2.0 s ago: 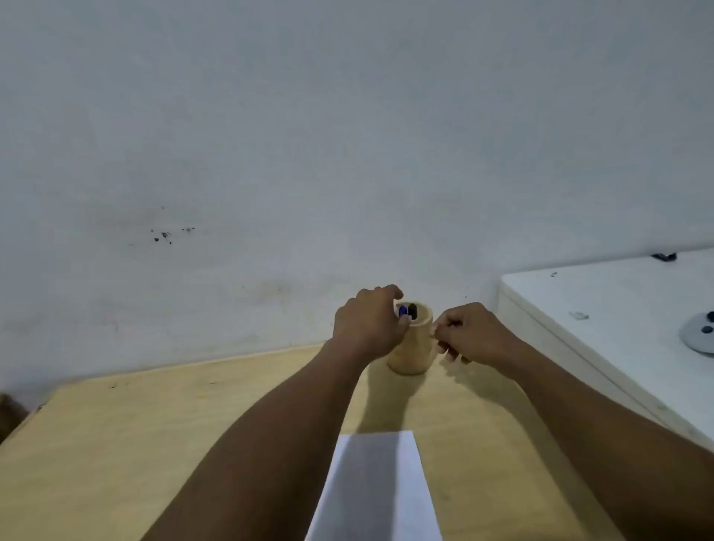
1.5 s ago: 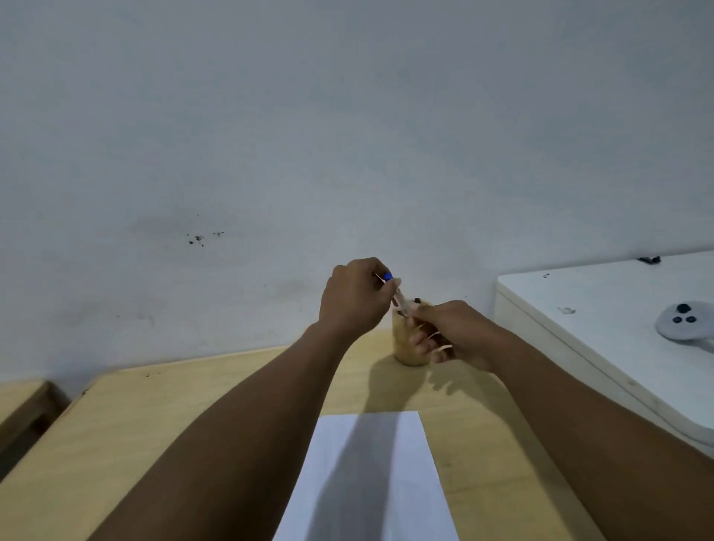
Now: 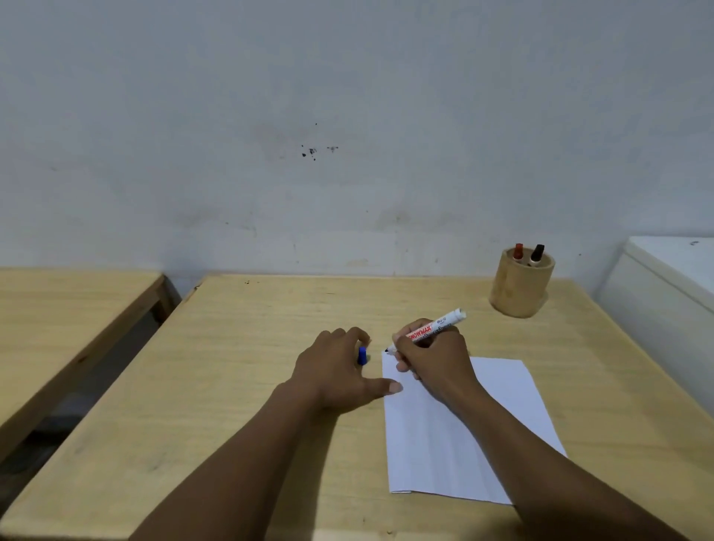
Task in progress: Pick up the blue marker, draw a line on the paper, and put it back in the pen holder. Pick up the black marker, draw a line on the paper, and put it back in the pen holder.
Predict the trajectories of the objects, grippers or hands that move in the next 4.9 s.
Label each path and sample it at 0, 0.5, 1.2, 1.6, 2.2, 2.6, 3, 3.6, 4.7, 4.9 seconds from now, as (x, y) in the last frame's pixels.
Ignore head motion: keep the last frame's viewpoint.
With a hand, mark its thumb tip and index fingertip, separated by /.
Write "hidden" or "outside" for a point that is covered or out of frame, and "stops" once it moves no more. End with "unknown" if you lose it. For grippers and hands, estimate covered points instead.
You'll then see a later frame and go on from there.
blue marker: (427, 330) (426, 333) (525, 256) (533, 255) (520, 241) stops
black marker: (537, 257) (537, 257) (537, 257) (537, 257) (537, 257) (538, 253) (546, 234) (448, 269) (440, 324) (436, 327)
blue marker cap: (363, 355) (363, 354) (451, 261) (480, 254) (508, 218) (513, 226) (518, 234) stops
black marker cap: (538, 252) (538, 252) (538, 252) (538, 252) (538, 252) (535, 243) (539, 209) (405, 273) hidden hidden
left hand: (401, 386)/(370, 338) (402, 384)/(368, 338) (457, 253)/(458, 262) (488, 248)/(487, 260) (529, 220)/(521, 222) (540, 248)/(542, 243) (553, 195)/(540, 182) (405, 271)/(402, 283) (395, 363)/(370, 352) (401, 383)/(371, 357)
right hand: (398, 337)/(397, 342) (396, 348)/(397, 350) (491, 242)/(494, 255) (501, 236)/(506, 254) (603, 208)/(579, 242) (593, 236)/(571, 265) (582, 215)/(552, 252) (428, 256)/(418, 276) (412, 339)/(412, 341) (407, 339)/(409, 342)

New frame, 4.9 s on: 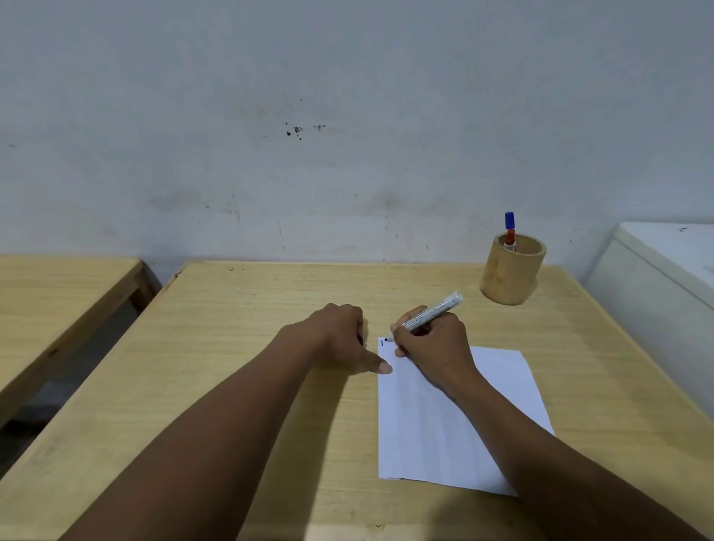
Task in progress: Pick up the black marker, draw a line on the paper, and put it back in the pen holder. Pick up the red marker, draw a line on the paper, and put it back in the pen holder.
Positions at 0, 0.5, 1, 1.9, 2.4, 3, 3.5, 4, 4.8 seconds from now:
black marker: (426, 316) (459, 298) (526, 234) (522, 225) (543, 222) (521, 242) (505, 239) stops
red marker: (510, 240) (510, 240) (510, 240) (510, 240) (510, 240) (515, 232) (519, 225) (453, 237) (453, 277)
black marker cap: hidden (358, 348) (450, 235) (481, 221) (519, 205) (519, 232) (503, 232) stops
red marker cap: (510, 236) (510, 236) (510, 236) (510, 236) (510, 236) (512, 222) (514, 208) (423, 220) hidden
left hand: (390, 373)/(360, 347) (367, 346)/(355, 342) (446, 234)/(450, 240) (483, 215)/(478, 225) (526, 195)/(520, 200) (531, 231)/(523, 218) (524, 195)/(514, 179) (422, 213)/(414, 222) (349, 342)/(352, 346)
right hand: (396, 328)/(399, 331) (422, 297)/(422, 306) (492, 231)/(488, 234) (511, 201)/(493, 241) (581, 219)/(561, 250) (555, 225)/(540, 250) (551, 220)/(532, 249) (451, 218)/(434, 238) (415, 278)/(420, 285)

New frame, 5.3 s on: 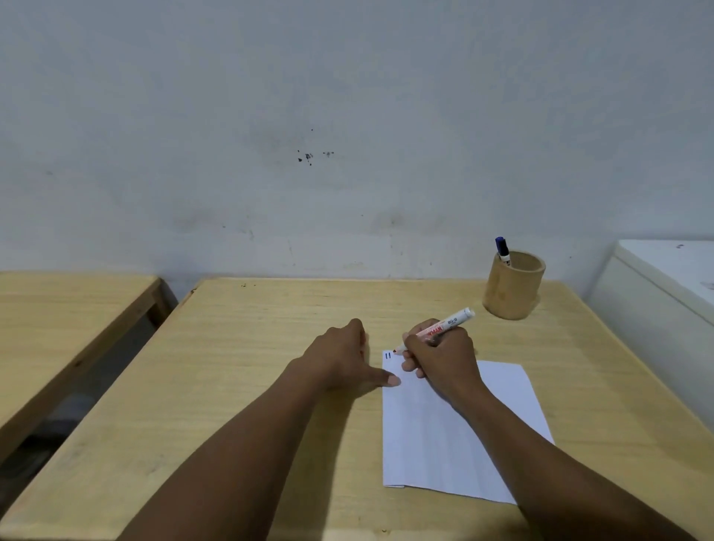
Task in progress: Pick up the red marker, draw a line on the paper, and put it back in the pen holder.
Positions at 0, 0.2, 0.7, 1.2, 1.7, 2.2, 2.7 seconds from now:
red marker: (436, 329) (432, 331) (455, 317) (494, 247) (503, 253) (490, 232) (528, 243)
red marker cap: hidden hidden hidden (421, 250) (444, 256) (453, 219) hidden
left hand: (399, 383)/(364, 347) (398, 383)/(364, 346) (379, 362)/(363, 355) (420, 238)/(423, 255) (444, 246)/(441, 261) (455, 202)/(446, 222) (526, 222)/(513, 227)
right hand: (407, 336)/(408, 342) (403, 338)/(406, 346) (426, 320)/(421, 330) (452, 241)/(450, 250) (453, 245)/(451, 256) (539, 229)/(537, 255) (559, 244)/(558, 248)

